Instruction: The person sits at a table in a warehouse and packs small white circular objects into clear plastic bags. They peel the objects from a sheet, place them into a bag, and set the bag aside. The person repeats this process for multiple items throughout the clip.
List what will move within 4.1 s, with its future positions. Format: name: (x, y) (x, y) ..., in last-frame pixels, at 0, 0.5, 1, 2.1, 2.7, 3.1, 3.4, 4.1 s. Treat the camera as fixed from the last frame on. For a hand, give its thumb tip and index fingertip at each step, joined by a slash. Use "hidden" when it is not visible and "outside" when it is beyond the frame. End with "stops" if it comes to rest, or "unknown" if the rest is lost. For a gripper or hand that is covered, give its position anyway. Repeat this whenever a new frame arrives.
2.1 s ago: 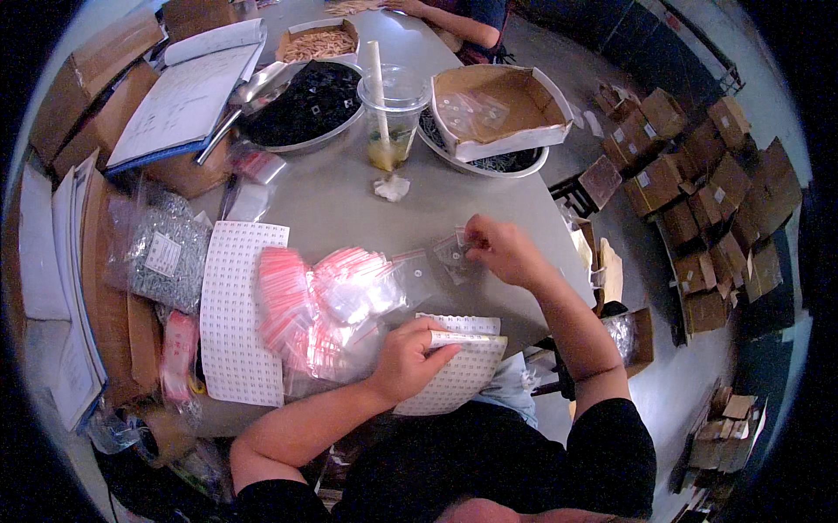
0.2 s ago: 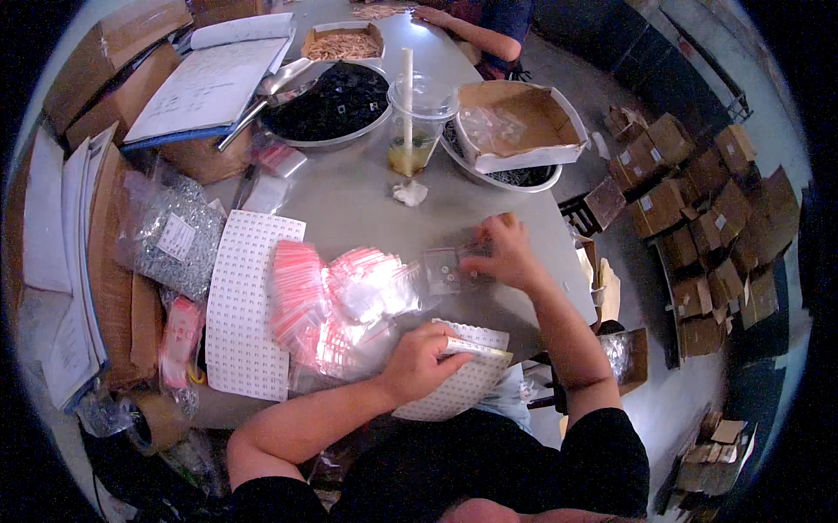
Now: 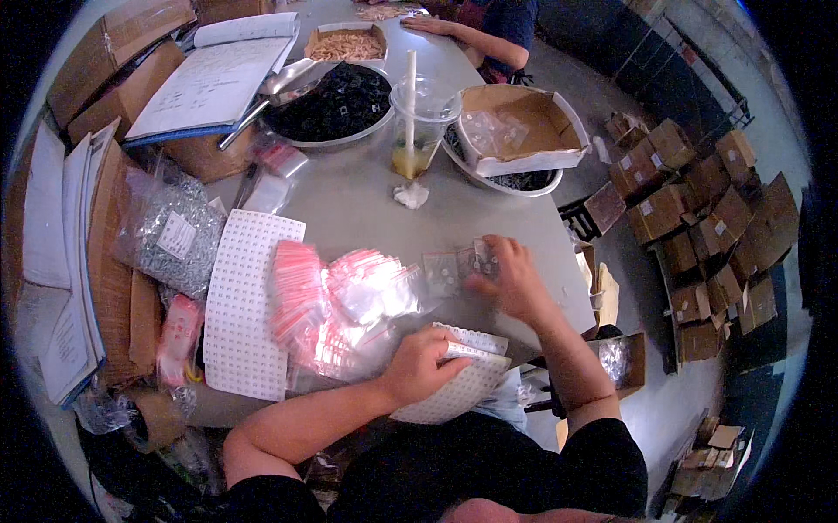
left hand: (467, 364)/(460, 354) (467, 364)/(459, 357) (469, 366)/(464, 358) (455, 351)/(455, 339) (466, 363)/(463, 355) stops
right hand: (471, 283)/(486, 242) (483, 270)/(479, 249) (458, 293)/(451, 270) (472, 345)/(471, 333) (458, 297)/(455, 285) (448, 261)/(443, 241) (405, 282)/(406, 265) (430, 265)/(436, 257)

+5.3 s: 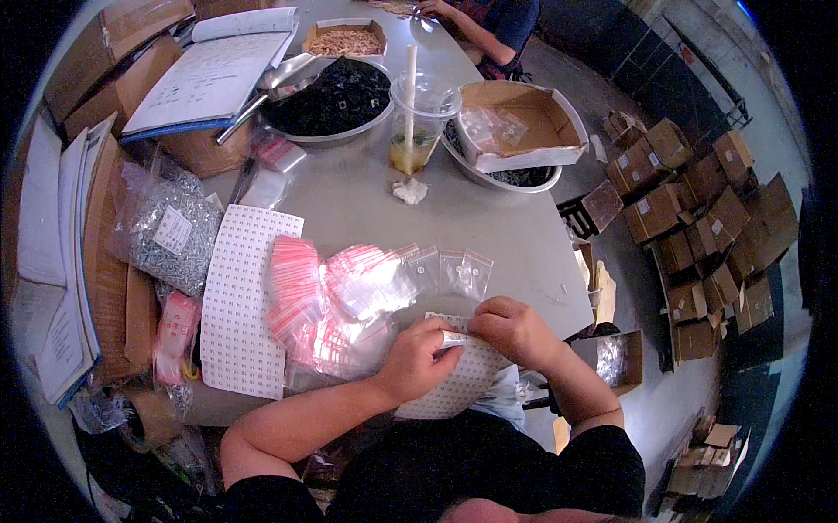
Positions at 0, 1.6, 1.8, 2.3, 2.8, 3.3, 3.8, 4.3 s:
small clear zip bag: (474, 275) (441, 268) (437, 268) (471, 266) (467, 270) (426, 261) (521, 117) hidden
small clear zip bag: (422, 269) (422, 269) (422, 269) (422, 269) (422, 269) (412, 268) (515, 120) hidden
right hand: (486, 337)/(475, 327) (453, 277)/(455, 259) (445, 280)/(448, 269) (479, 269)/(493, 241) (463, 275)/(472, 249) (434, 264)/(437, 251) (523, 121)/(533, 112) (459, 341)/(454, 327)

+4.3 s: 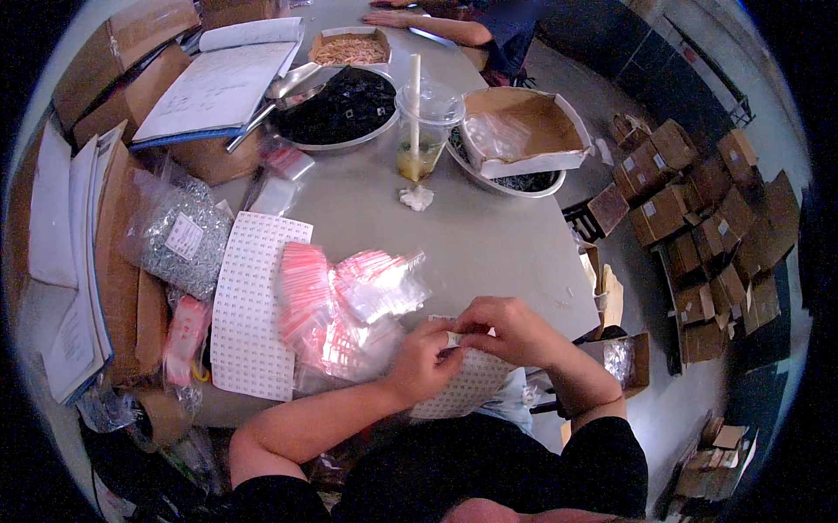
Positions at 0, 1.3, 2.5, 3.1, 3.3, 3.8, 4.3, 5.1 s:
small clear zip bag: hidden (404, 271) (459, 261) (459, 261) (459, 261) (450, 261) (436, 267) (464, 259)
left hand: (464, 353)/(459, 341) (475, 363)/(464, 359) stops
right hand: (465, 343)/(461, 330) (421, 264)/(417, 249) (453, 297)/(452, 284) (468, 334)/(464, 328) (470, 335)/(468, 327) (470, 264)/(467, 249) (452, 274)/(453, 256) (470, 282)/(482, 239)

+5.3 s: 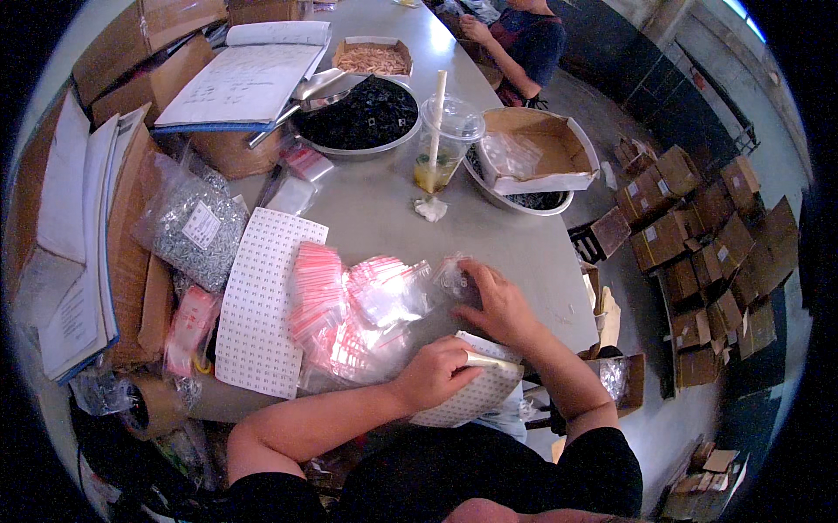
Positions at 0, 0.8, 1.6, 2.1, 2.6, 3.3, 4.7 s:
small clear zip bag: hidden hidden (417, 284) (445, 283) (445, 283) (445, 283) (449, 276)
left hand: (478, 374)/(473, 365) (476, 370)/(475, 361) (476, 368)/(469, 361) (468, 355)/(468, 344) (462, 359)/(462, 352) (465, 359)/(459, 352) (479, 370)/(474, 356)
right hand: (462, 309)/(467, 266) (493, 259)/(491, 242) (433, 287)/(434, 280) (491, 324)/(497, 305) (482, 375)/(483, 352) (508, 364)/(510, 355) (457, 277)/(463, 266)

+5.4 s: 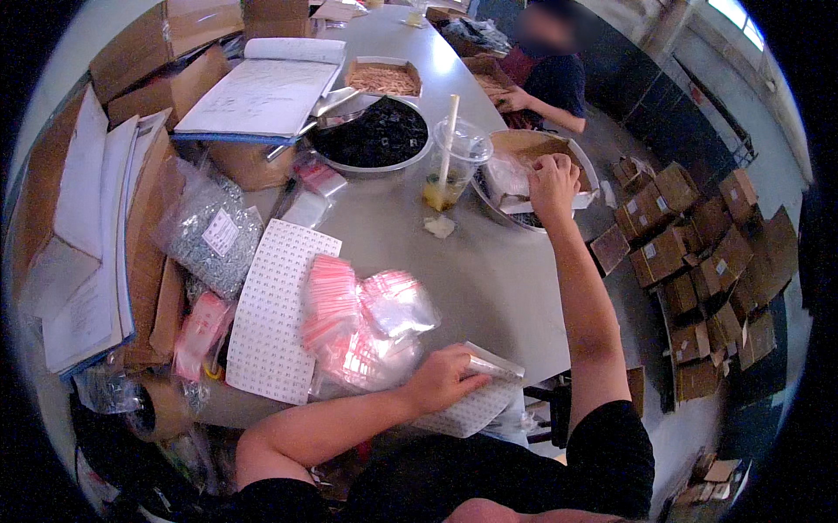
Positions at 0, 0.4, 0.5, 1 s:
fanned stack of red-striped zip bags: (397, 303) (385, 311) (389, 310) (435, 302)
left hand: (486, 381)/(483, 370) (488, 402)/(492, 391) (489, 404)/(493, 393) (478, 392)/(479, 377)
right hand: (533, 173)/(538, 166) (387, 342)/(360, 297) (400, 352)/(378, 299) (529, 299)/(512, 270)

